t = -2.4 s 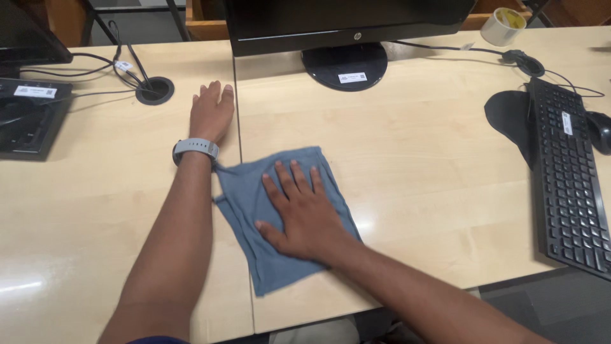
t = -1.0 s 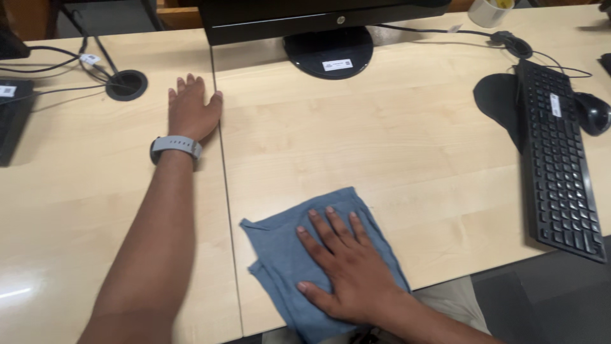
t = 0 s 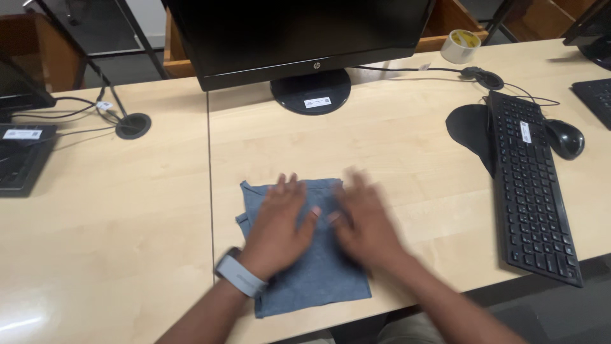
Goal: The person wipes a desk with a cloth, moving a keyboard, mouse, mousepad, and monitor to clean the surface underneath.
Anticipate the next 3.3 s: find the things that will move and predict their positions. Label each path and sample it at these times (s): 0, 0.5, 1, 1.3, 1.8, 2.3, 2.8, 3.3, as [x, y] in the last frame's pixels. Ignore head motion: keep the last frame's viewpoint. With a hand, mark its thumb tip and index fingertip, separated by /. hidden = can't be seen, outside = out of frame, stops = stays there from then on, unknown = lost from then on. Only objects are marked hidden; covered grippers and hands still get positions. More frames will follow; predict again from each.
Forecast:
blue cloth: [305, 245] [295, 238] [244, 172] [237, 128] [226, 104] [241, 129] [275, 120] [300, 135]
left hand: [317, 212]/[302, 181] [335, 229]/[312, 193] [278, 158]/[255, 133] [267, 116]/[245, 96] [259, 84]/[240, 72] [264, 115]/[251, 97] [292, 92]/[275, 88] [327, 124]/[311, 102]
right hand: [334, 219]/[336, 183] [365, 161]/[382, 136] [365, 156]/[382, 134] [381, 147]/[393, 131] stops

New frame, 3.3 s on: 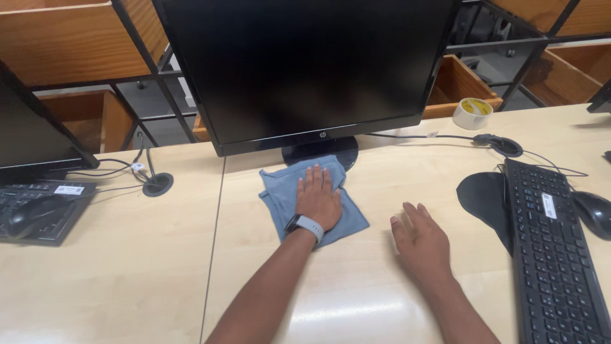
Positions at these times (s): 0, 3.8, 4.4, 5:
blue cloth: [312, 201] [309, 167] [432, 180] [398, 172]
left hand: [338, 192]/[324, 169] [361, 152]/[346, 133] [447, 169]/[434, 147] [401, 158]/[384, 139]

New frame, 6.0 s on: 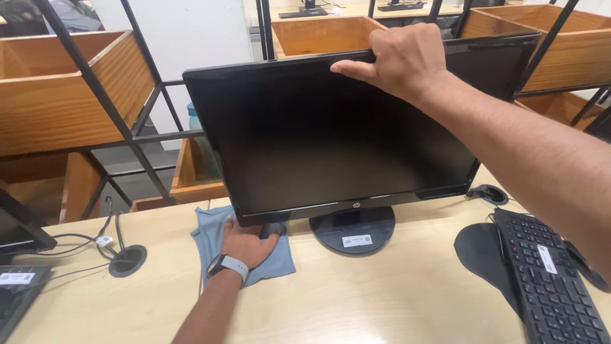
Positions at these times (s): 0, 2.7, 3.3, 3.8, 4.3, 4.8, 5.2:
blue cloth: [243, 245] [387, 257] [379, 240] [257, 241] [256, 242] [260, 254] [275, 292]
black HP monitor: [353, 136] [319, 138] [319, 132] [331, 125] [341, 118] [344, 117] [353, 113]
left hand: [278, 233]/[264, 210] [408, 246]/[384, 219] [383, 223]/[358, 200] [294, 214]/[276, 195] [288, 223]/[267, 204] [296, 238]/[274, 218] [315, 285]/[294, 249]
right hand: [340, 72]/[390, 62] [316, 60]/[365, 44] [311, 44]/[380, 32] [323, 31]/[396, 21] [332, 19]/[412, 10] [347, 8]/outside [354, 5]/outside

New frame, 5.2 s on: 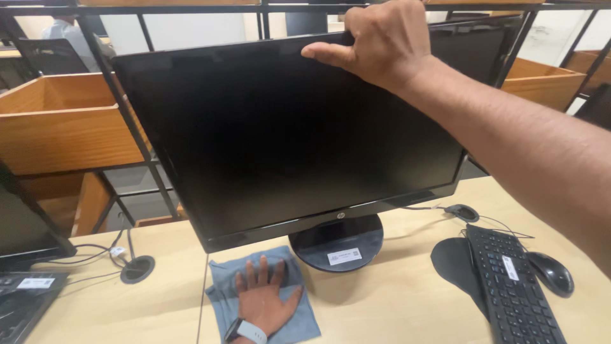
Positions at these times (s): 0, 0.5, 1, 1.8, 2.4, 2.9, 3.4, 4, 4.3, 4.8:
blue cloth: [262, 300] [257, 318] [246, 266] [348, 269] [385, 275] [352, 308] [260, 319] [234, 326] [236, 330] [233, 335]
black HP monitor: [323, 136] [326, 134] [320, 138] [300, 136] [290, 145] [299, 150] [306, 148] [310, 156] stops
left hand: [298, 292]/[280, 260] [296, 313]/[277, 279] [279, 246]/[262, 222] [357, 238]/[338, 216] [412, 274]/[395, 242] [390, 324]/[376, 283] [305, 338]/[288, 298] [282, 341]/[260, 303] [282, 343]/[259, 305] outside/[260, 311]
right hand: [318, 57]/[374, 47] [320, 54]/[381, 48] [319, 57]/[373, 46] [300, 59]/[354, 48] [283, 73]/[341, 63] [288, 83]/[343, 70] [295, 82]/[350, 72] [296, 94]/[346, 88] [293, 98]/[342, 92] [294, 100]/[341, 97]

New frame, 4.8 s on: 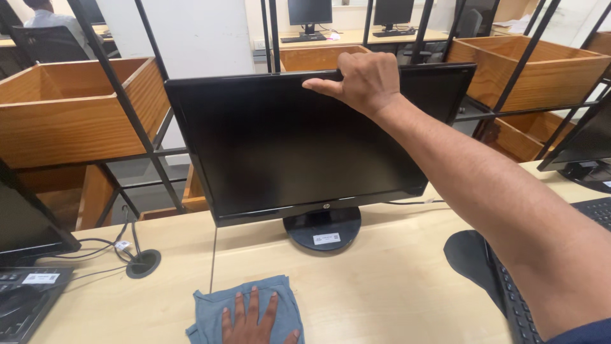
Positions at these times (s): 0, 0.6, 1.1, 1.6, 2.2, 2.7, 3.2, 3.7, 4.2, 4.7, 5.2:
blue cloth: [246, 320] [246, 322] [244, 324] [242, 329] [244, 329] [243, 333] [244, 339] outside outside [283, 335] [287, 327]
left hand: [293, 333]/[271, 297] [293, 336]/[271, 299] [293, 337]/[270, 302] [291, 339]/[269, 302] [291, 338]/[268, 300] [290, 338]/[267, 302] [292, 340]/[267, 305] outside/[268, 306] [313, 336]/[287, 296] [329, 325]/[302, 285] [281, 317]/[271, 289]
right hand: [306, 87]/[356, 84] [306, 91]/[352, 87] [310, 89]/[352, 87] [308, 91]/[349, 87] [310, 90]/[345, 84] [309, 100]/[330, 52] [312, 105]/[335, 56] [319, 115]/[343, 64] [323, 136]/[346, 87] [312, 205]/[336, 158] [287, 325]/[295, 290]

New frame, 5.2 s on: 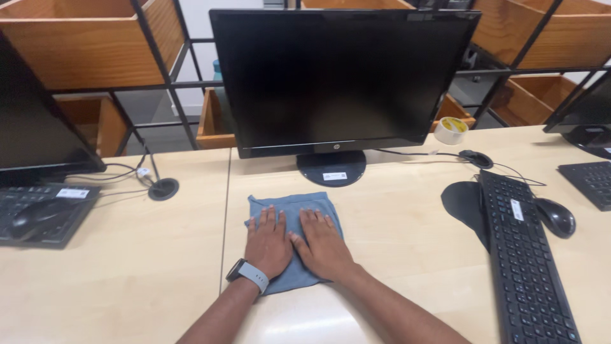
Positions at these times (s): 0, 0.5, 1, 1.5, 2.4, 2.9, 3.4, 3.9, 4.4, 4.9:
blue cloth: [294, 241] [285, 223] [266, 182] [267, 187] [333, 290] [343, 304] [345, 304] [346, 305] [346, 305] [359, 319]
black keyboard: [522, 253] [522, 253] [522, 253] [522, 253] [522, 253] [525, 256] [520, 256] [496, 234] [488, 223] [468, 206]
left hand: [290, 233]/[281, 211] [274, 218]/[267, 198] [262, 178]/[254, 161] [264, 183]/[255, 165] [342, 276]/[332, 255] [545, 339]/[498, 341] [539, 331]/outside [480, 257]/[467, 269] [467, 236]/[467, 246] [435, 208]/[435, 212]
right hand: [295, 237]/[303, 211] [284, 224]/[287, 201] [268, 180]/[272, 166] [270, 185]/[273, 169] [337, 298]/[338, 260] [341, 307]/[352, 273] [342, 306]/[353, 273] [343, 306]/[353, 273] [336, 310]/[352, 273] [350, 330]/[364, 287]

